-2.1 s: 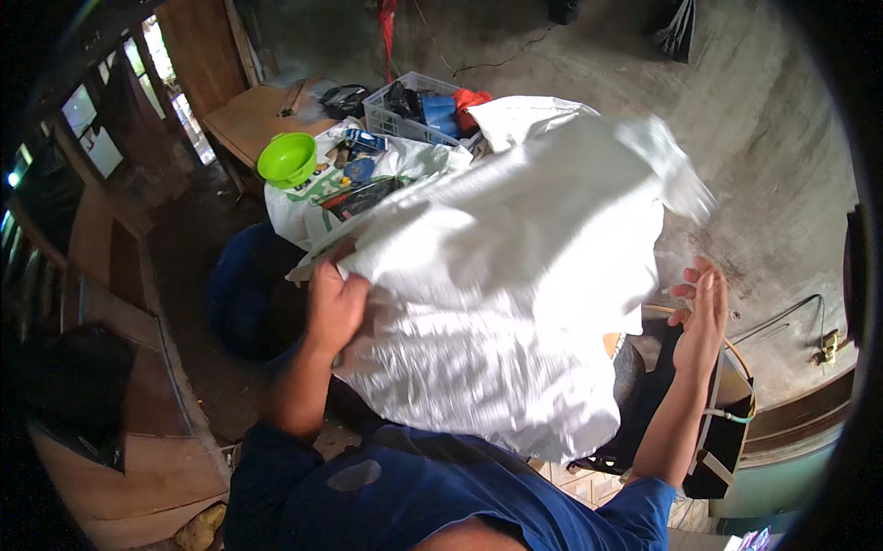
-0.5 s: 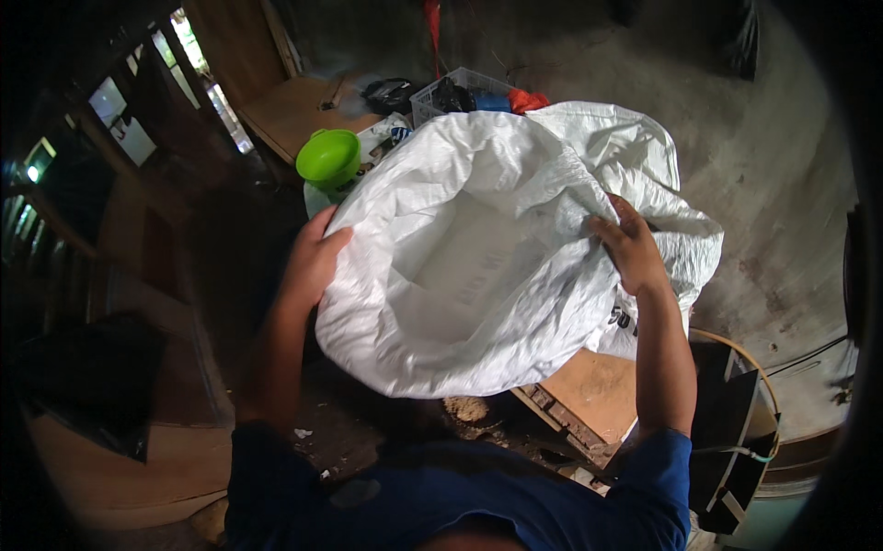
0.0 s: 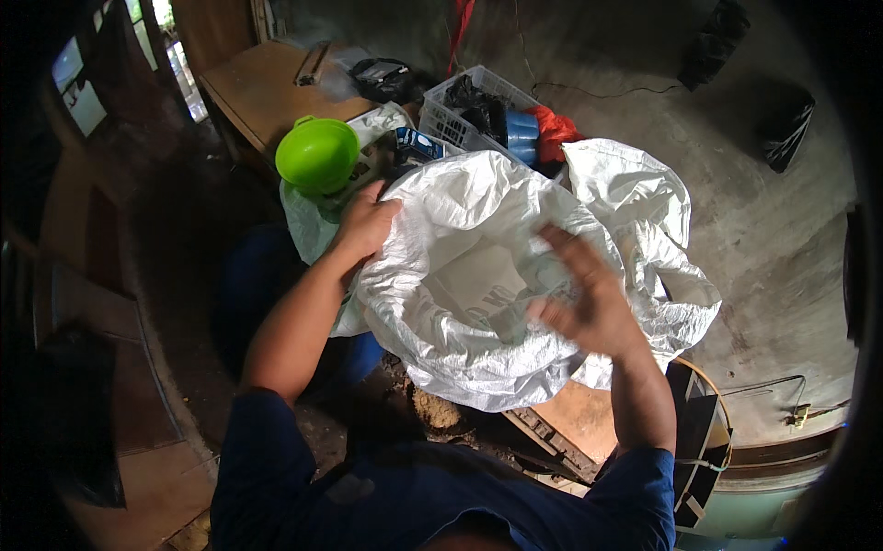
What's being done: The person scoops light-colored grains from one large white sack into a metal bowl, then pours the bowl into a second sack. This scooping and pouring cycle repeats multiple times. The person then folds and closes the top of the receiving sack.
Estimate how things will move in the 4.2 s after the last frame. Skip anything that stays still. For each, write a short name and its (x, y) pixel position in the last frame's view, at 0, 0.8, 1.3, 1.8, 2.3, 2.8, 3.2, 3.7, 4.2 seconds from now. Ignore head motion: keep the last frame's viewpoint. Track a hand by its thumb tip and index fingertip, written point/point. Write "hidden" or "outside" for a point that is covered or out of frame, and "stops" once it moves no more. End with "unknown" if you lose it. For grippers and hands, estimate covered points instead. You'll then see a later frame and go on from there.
white woven sack with rolled rim: (486, 280) (497, 236) (484, 282) (482, 283) (478, 276) (473, 257) (489, 262) stops
white woven 50 kg grain sack: (662, 296) (662, 296) (662, 296) (662, 296) (662, 296) (662, 296) (662, 296) (662, 296) (645, 337)
left hand: (399, 202)/(401, 190) (385, 208)/(368, 189) (465, 311)/(469, 298) (445, 250)/(431, 216) (463, 270)/(454, 232) (423, 271)/(440, 243) (470, 210)/(454, 183) (502, 292)/(506, 260) (619, 343)/(603, 283)
right hand: (532, 320)/(546, 238) (589, 219)/(596, 201) (544, 320)/(532, 299) (543, 381)/(542, 363) (499, 287)/(502, 244) (505, 236)/(513, 208) (481, 330)/(479, 302) (632, 320)/(670, 271) (600, 403)/(598, 389)

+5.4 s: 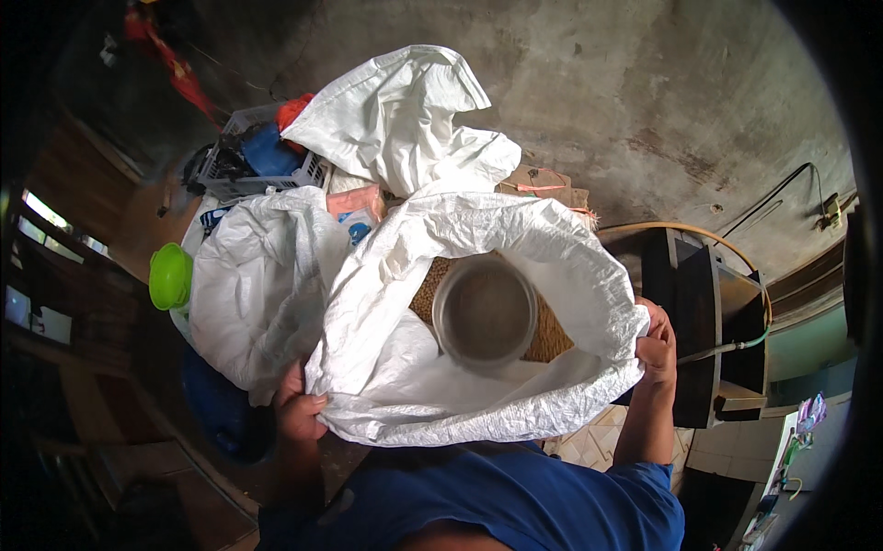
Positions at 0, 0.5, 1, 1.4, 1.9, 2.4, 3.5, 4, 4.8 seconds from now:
white woven 50 kg grain sack: (479, 321) (477, 301) (481, 315) (473, 314) (491, 311) (481, 317) (475, 306) (474, 305) (488, 303)
round metal bowl: (484, 311) (484, 311) (484, 311) (484, 311) (484, 311) (484, 311) (484, 250) (467, 252) (460, 277)
left hand: (311, 398)/(326, 339) (373, 331)/(379, 298) (358, 343)/(353, 323) (399, 349)/(384, 326) (400, 369)/(394, 328) (412, 367)/(384, 316) (418, 366)/(391, 303) (386, 351)/(374, 322) (389, 329)/(406, 315)
right hand: (636, 348)/(617, 309) (569, 273)/(563, 264) (612, 286)/(603, 265) (540, 260)/(544, 243) (604, 246)/(603, 237) (543, 442)/(537, 427) (536, 268)/(510, 216) (525, 279)/(492, 226) (479, 316)/(496, 250)

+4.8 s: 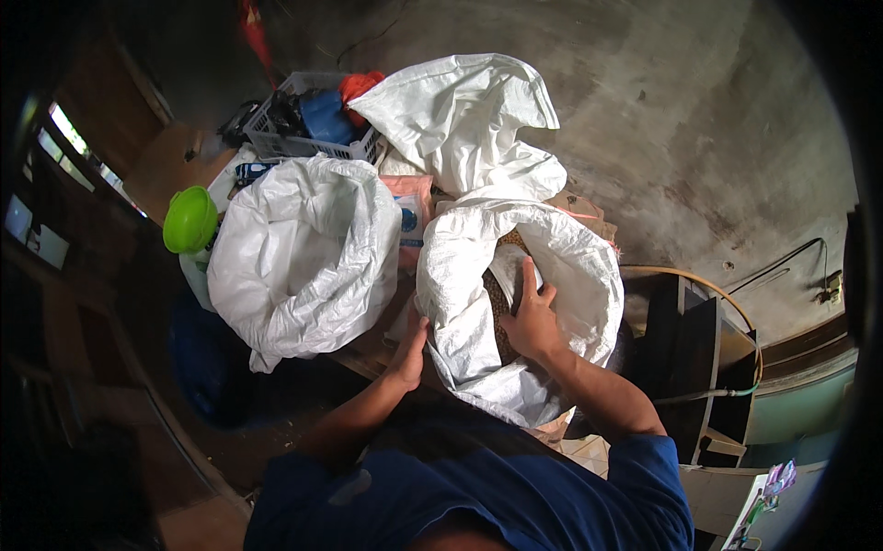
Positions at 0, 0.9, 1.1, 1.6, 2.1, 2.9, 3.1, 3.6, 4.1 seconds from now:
round metal bowl: (512, 275) (521, 290) (529, 292) (555, 295) (504, 252) (306, 206) (284, 221) (417, 146) (549, 296)
left hand: (419, 317)/(432, 308) (431, 321)/(439, 307) (431, 323)/(435, 303) (422, 337)/(407, 303) (341, 349)/(308, 313) (330, 339)/(331, 333) (331, 338)/(330, 329) (328, 342)/(318, 324) (429, 370)/(403, 310)
right hand: (508, 320)/(535, 261) (530, 316)/(520, 306) (543, 320)/(533, 309) (582, 335)/(568, 316) (567, 302)/(542, 279) (351, 221)/(322, 173) (337, 227)/(284, 216) (479, 191)/(495, 104) (587, 347)/(611, 284)

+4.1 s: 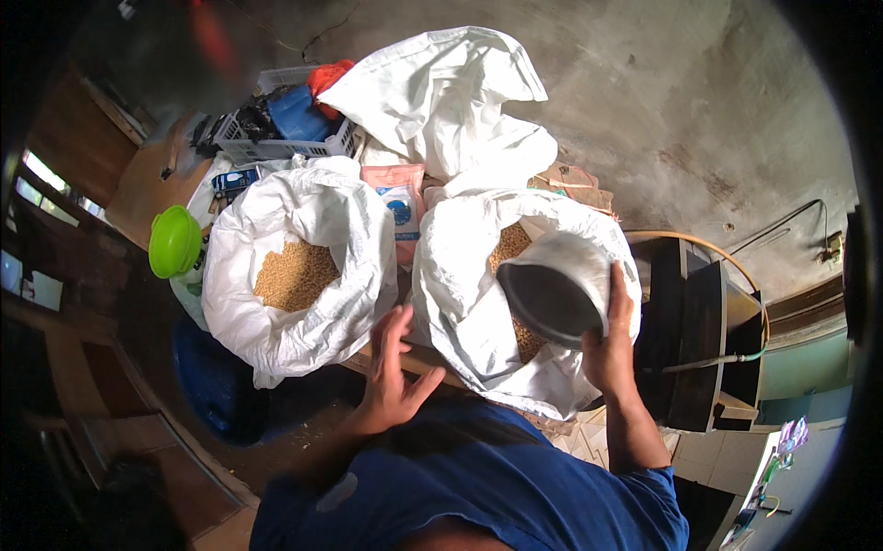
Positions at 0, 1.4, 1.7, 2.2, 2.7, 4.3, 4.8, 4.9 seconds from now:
round metal bowl: (557, 288) (513, 270) (510, 277) (520, 283) (543, 288) (411, 357) (406, 349) (407, 347)
left hand: (438, 372)/(403, 312) (431, 340)/(405, 315) (440, 327)/(450, 314) (440, 331)/(432, 302) (427, 329)/(424, 312) (368, 374)/(366, 359) (362, 356)/(360, 344) (361, 353)/(360, 343)
right hand: (597, 329)/(618, 265) (523, 311)/(535, 247) (512, 321)/(536, 260) (538, 308)/(527, 302) (569, 323)/(559, 304) (456, 392)/(442, 336) (450, 383)/(436, 337) (448, 382)/(440, 329)

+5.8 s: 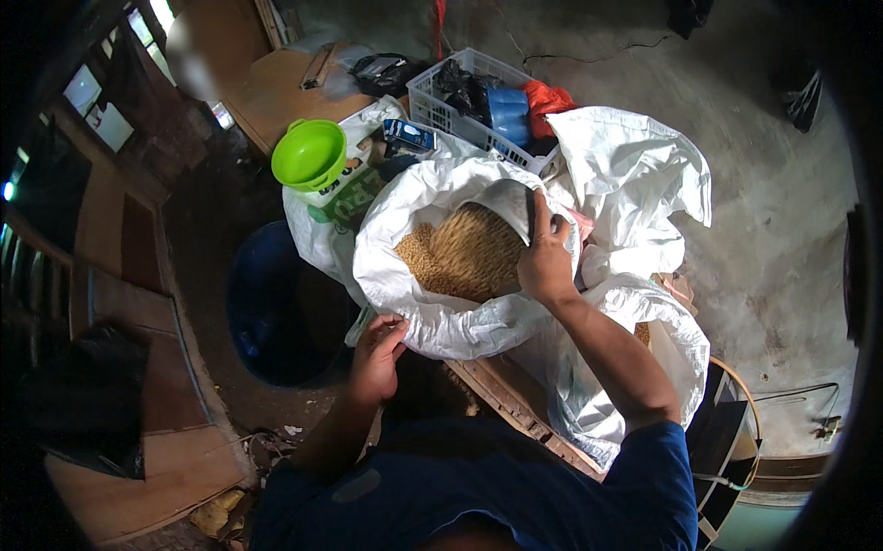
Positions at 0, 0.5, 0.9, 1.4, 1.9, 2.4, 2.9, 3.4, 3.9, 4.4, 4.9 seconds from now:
white woven 50 kg grain sack: (624, 365) (624, 365) (624, 365) (624, 365) (639, 372) (659, 384) (630, 369) (619, 369) stops
round metal bowl: (497, 223) (493, 210) (614, 233) (670, 378) (634, 356) (652, 358) (625, 345) (617, 351) (610, 366) (630, 374) (657, 373)
left hand: (402, 324)/(399, 318) (399, 328)/(396, 321) (370, 384)/(374, 381) (429, 402)/(426, 390) (594, 356)/(592, 330) (576, 398)/(583, 366) (550, 388)/(538, 355) (546, 366)/(551, 363) (551, 370)/(554, 360) (544, 368)/(544, 352) (503, 390)/(501, 379)
right hand: (538, 254)/(542, 191) (526, 241)/(488, 208) (631, 284)/(638, 255) (681, 417)/(720, 375) (642, 389)/(675, 350) (660, 399)/(688, 352) (627, 383)/(647, 338) (599, 390)/(641, 354) (612, 390)/(608, 370) (635, 406)/(629, 390) (670, 416)/(656, 399)

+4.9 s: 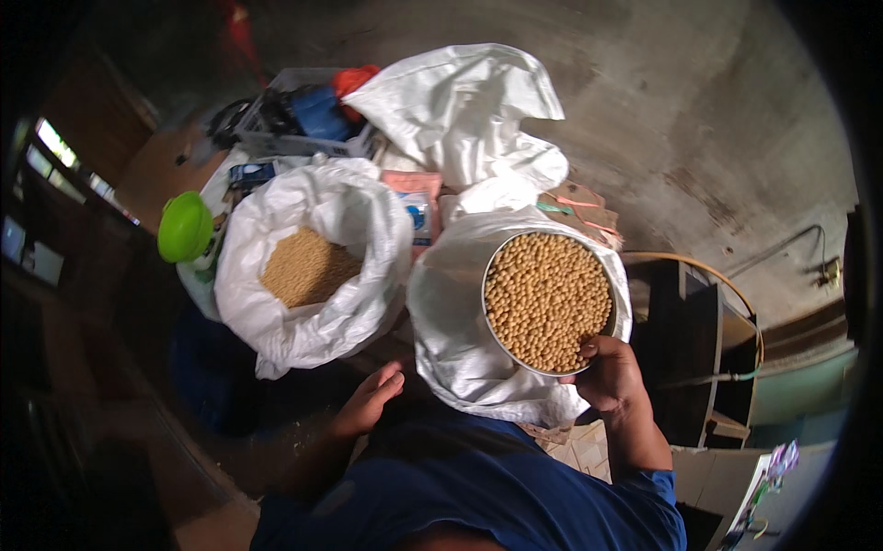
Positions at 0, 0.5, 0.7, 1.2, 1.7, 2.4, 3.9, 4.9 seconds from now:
round metal bowl: (548, 302) (387, 227) (341, 218) (307, 220) (492, 176) (672, 303) (681, 295) (527, 289)
left hand: (396, 375)/(402, 364) (262, 361)/(256, 356) (280, 333)/(264, 320) (276, 326)/(257, 301) (281, 363)/(242, 336) (588, 351)/(555, 309) (537, 280)/(535, 288) (431, 339)/(396, 304)
right hand: (586, 346)/(562, 331) (431, 256)/(425, 227) (374, 233)/(390, 178) (355, 230)/(302, 207) (517, 239)/(554, 175) (663, 347)/(688, 330) (669, 341)/(701, 320) (557, 337)/(596, 277)

